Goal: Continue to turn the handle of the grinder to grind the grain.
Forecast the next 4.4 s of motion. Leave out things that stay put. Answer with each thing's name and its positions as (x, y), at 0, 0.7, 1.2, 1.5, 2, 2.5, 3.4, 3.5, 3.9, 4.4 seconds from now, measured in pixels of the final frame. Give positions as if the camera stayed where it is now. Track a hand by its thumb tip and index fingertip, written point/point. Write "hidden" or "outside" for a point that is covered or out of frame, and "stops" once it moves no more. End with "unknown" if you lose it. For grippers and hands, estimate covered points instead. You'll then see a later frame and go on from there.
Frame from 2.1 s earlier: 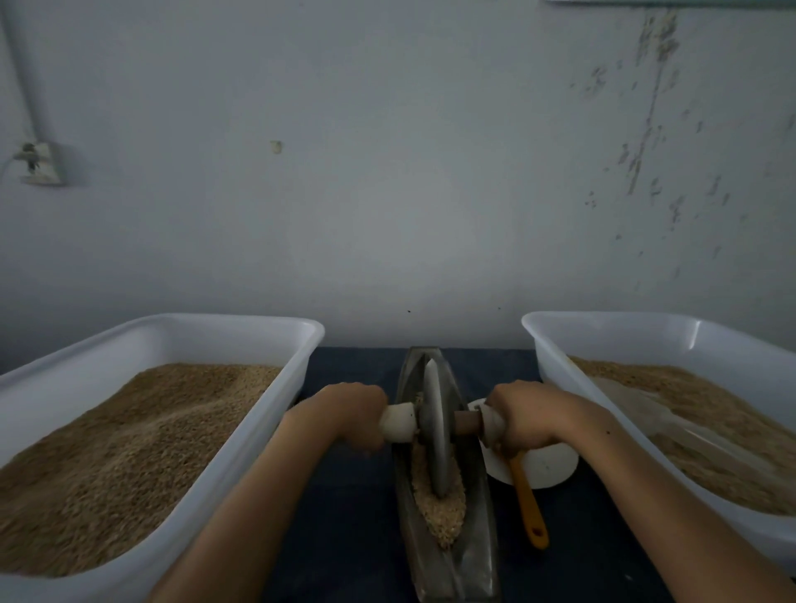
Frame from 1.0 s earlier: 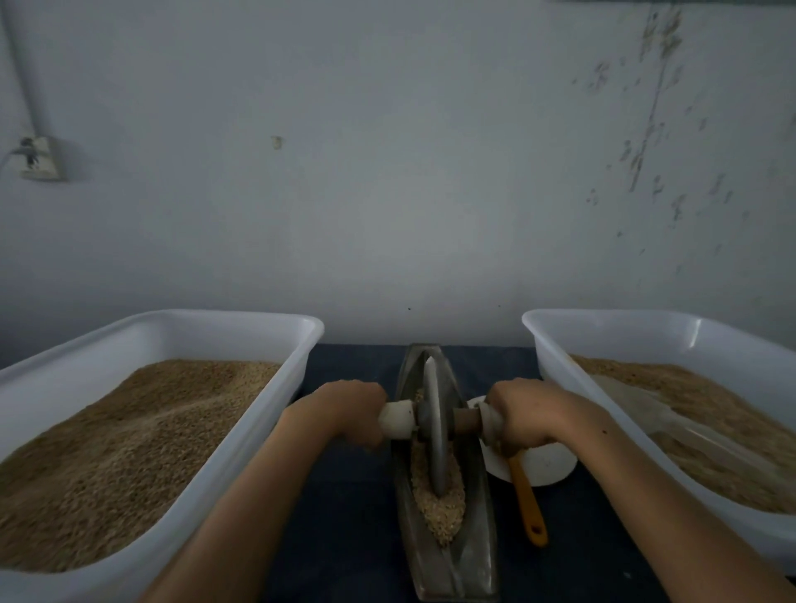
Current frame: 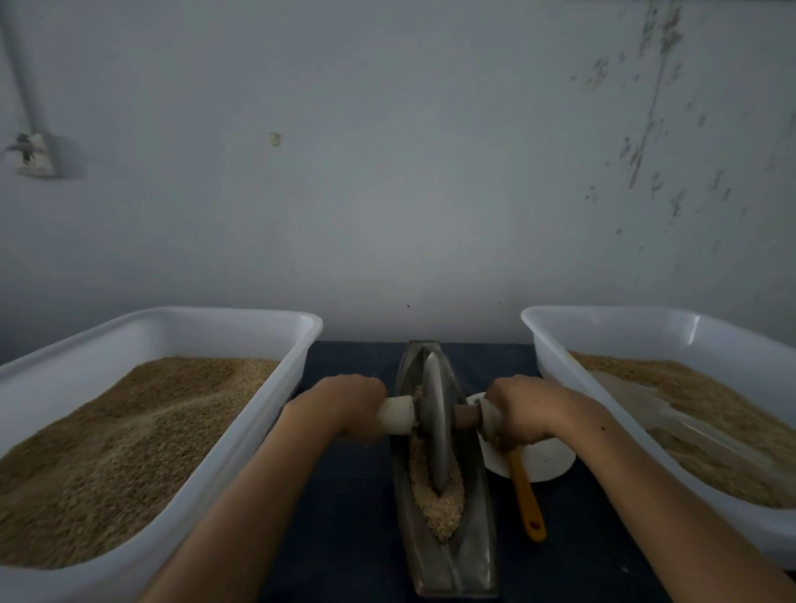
metal grinding wheel with white handles: (435, 416) (432, 418) (430, 392) (433, 404) (434, 403) (438, 412) (439, 412) (440, 416) (430, 397) (432, 418)
left hand: (376, 435)/(379, 408) (370, 444)/(380, 414) (381, 398)/(379, 371) (380, 415)/(382, 388) (385, 412)/(386, 387) (374, 425)/(375, 396) (372, 428)/(378, 399) (372, 432)/(378, 405) (373, 412)/(374, 387) (364, 445)/(373, 419)
right hand: (498, 445)/(497, 430) (501, 444)/(496, 427) (486, 401)/(478, 389) (489, 415)/(485, 407) (483, 412)/(476, 407) (498, 443)/(494, 431) (498, 438)/(492, 427) (500, 447)/(494, 435) (482, 404)/(473, 382) (498, 432)/(489, 419)

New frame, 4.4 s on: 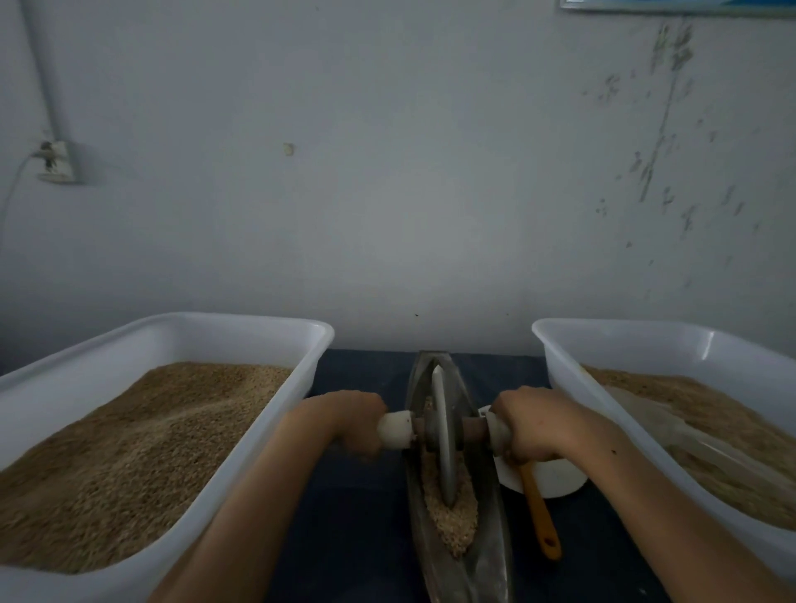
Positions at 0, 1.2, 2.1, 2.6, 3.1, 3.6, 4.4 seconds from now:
metal grinding wheel with white handles: (443, 430) (445, 407) (443, 409) (447, 433) (447, 408) (447, 428) (444, 427)
left hand: (374, 456)/(382, 430) (389, 412)/(390, 389) (391, 417)/(392, 394) (385, 453)/(389, 425) (395, 406)/(398, 383) (388, 451)/(391, 421) (383, 451)/(388, 425)
right hand: (510, 446)/(501, 433) (502, 416)/(492, 406) (498, 414)/(490, 405) (509, 463)/(504, 442) (497, 415)/(488, 409) (505, 451)/(498, 436) (502, 444)/(495, 432)

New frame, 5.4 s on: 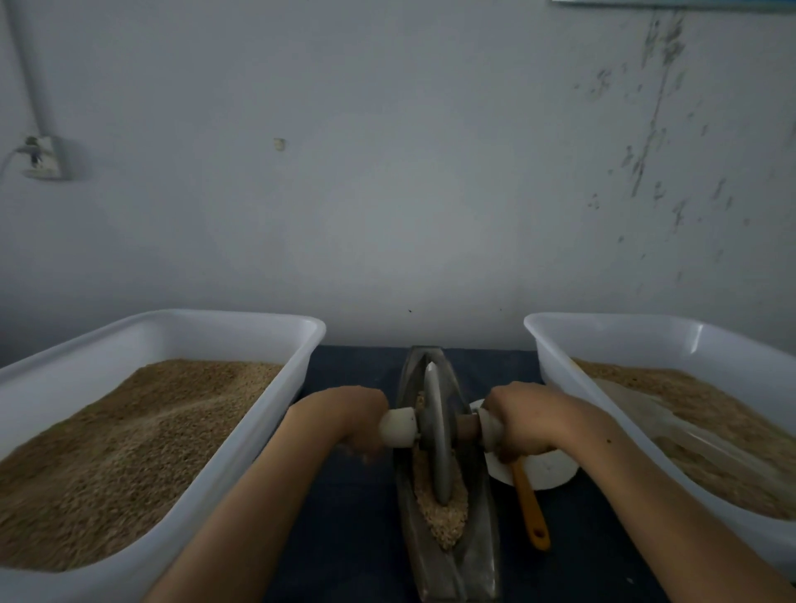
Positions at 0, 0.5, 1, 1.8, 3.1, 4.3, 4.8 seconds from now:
metal grinding wheel with white handles: (437, 428) (434, 401) (438, 424) (437, 427) (436, 400) (437, 405) (436, 414)
left hand: (371, 456)/(376, 433) (381, 406)/(382, 379) (378, 447)/(380, 419) (376, 455)/(377, 437) (381, 400)/(383, 378) (382, 413)/(382, 388) (383, 426)/(384, 402)
right hand: (497, 454)/(490, 434) (486, 405)/(477, 393) (496, 444)/(491, 433) (499, 452)/(493, 436) (487, 407)/(477, 396) (488, 412)/(481, 405) (489, 418)/(484, 414)

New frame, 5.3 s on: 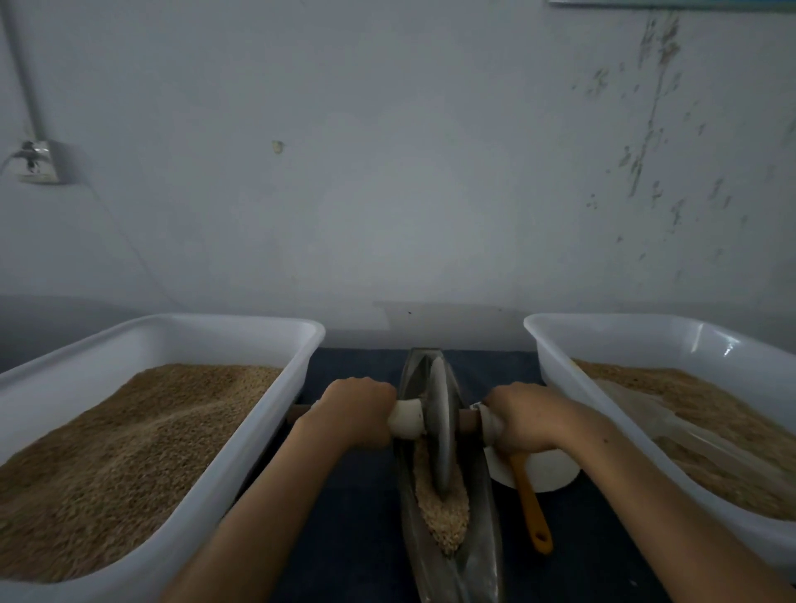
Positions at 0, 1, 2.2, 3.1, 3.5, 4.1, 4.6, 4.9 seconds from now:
left hand: (387, 428)/(388, 402) (379, 453)/(380, 427) (383, 431)/(383, 404) (382, 429)/(382, 405) (383, 421)/(385, 397) (383, 418)/(381, 389) (379, 450)/(382, 415) (384, 437)/(386, 406)
right hand: (496, 443)/(493, 431) (494, 442)/(489, 430) (492, 419)/(481, 411) (492, 422)/(483, 413) (490, 413)/(480, 404) (489, 412)/(477, 400) (498, 442)/(498, 434) (493, 419)/(483, 413)

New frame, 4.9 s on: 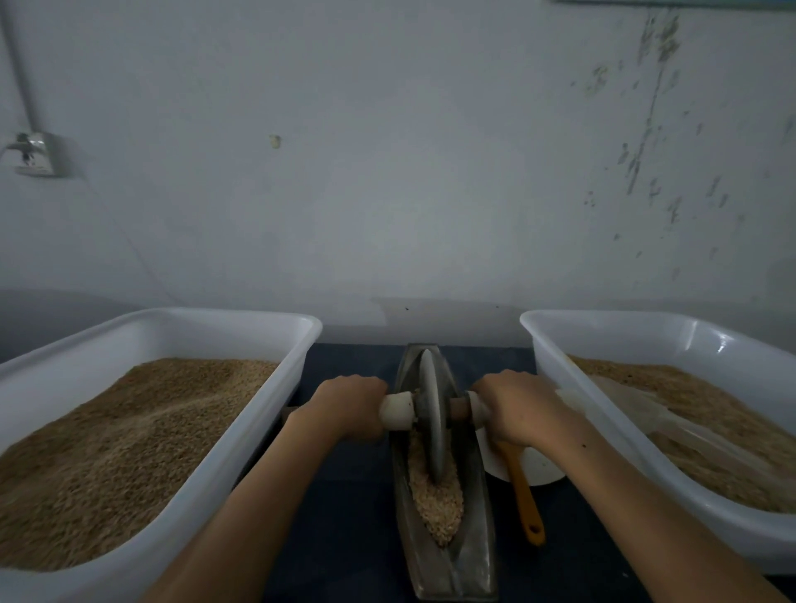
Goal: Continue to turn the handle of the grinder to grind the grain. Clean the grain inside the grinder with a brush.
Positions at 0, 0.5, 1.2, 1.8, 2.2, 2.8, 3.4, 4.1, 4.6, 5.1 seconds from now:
left hand: (381, 432)/(383, 400) (379, 418)/(379, 393) (381, 397)/(380, 376) (375, 430)/(375, 406) (378, 401)/(378, 380) (378, 403)/(377, 384) (373, 447)/(373, 423) (386, 410)/(383, 392) (391, 424)/(387, 394) (387, 416)/(385, 396)
right hand: (489, 414)/(479, 408) (488, 413)/(479, 402) (477, 391)/(473, 389) (493, 427)/(489, 419) (486, 400)/(478, 393) (488, 405)/(479, 397) (497, 450)/(494, 433) (469, 410)/(468, 381) (486, 425)/(469, 412) (515, 454)/(490, 437)

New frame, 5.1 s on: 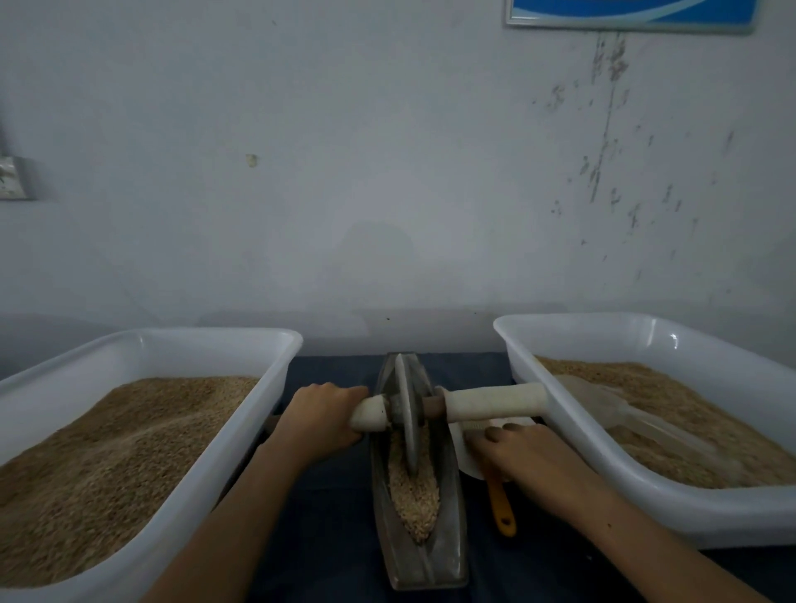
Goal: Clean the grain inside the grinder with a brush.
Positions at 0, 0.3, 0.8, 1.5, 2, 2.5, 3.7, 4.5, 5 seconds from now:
metal grinding wheel with white handles: (407, 409) (401, 405) (393, 347) (391, 345) (384, 340) (387, 343) (390, 352) (395, 356) (396, 357)
brush with orange handle: (494, 481) (485, 457) (463, 407) (429, 391) (420, 401) (428, 389) (442, 442) (434, 433) (434, 418)
left hand: (367, 424)/(364, 405) (364, 423)/(362, 407) (359, 376)/(353, 361) (356, 372)/(350, 359) (349, 373)/(343, 362) (353, 371)/(346, 364) (351, 378)/(347, 370) (360, 383)/(357, 372) (359, 379)/(357, 370)
right hand: (489, 453)/(466, 439) (494, 465)/(467, 443) (456, 406)/(444, 402) (416, 399)/(414, 411) (424, 410)/(415, 399) (427, 372)/(439, 400) (438, 397)/(440, 432) (427, 393)/(432, 416) (437, 375)/(436, 406)

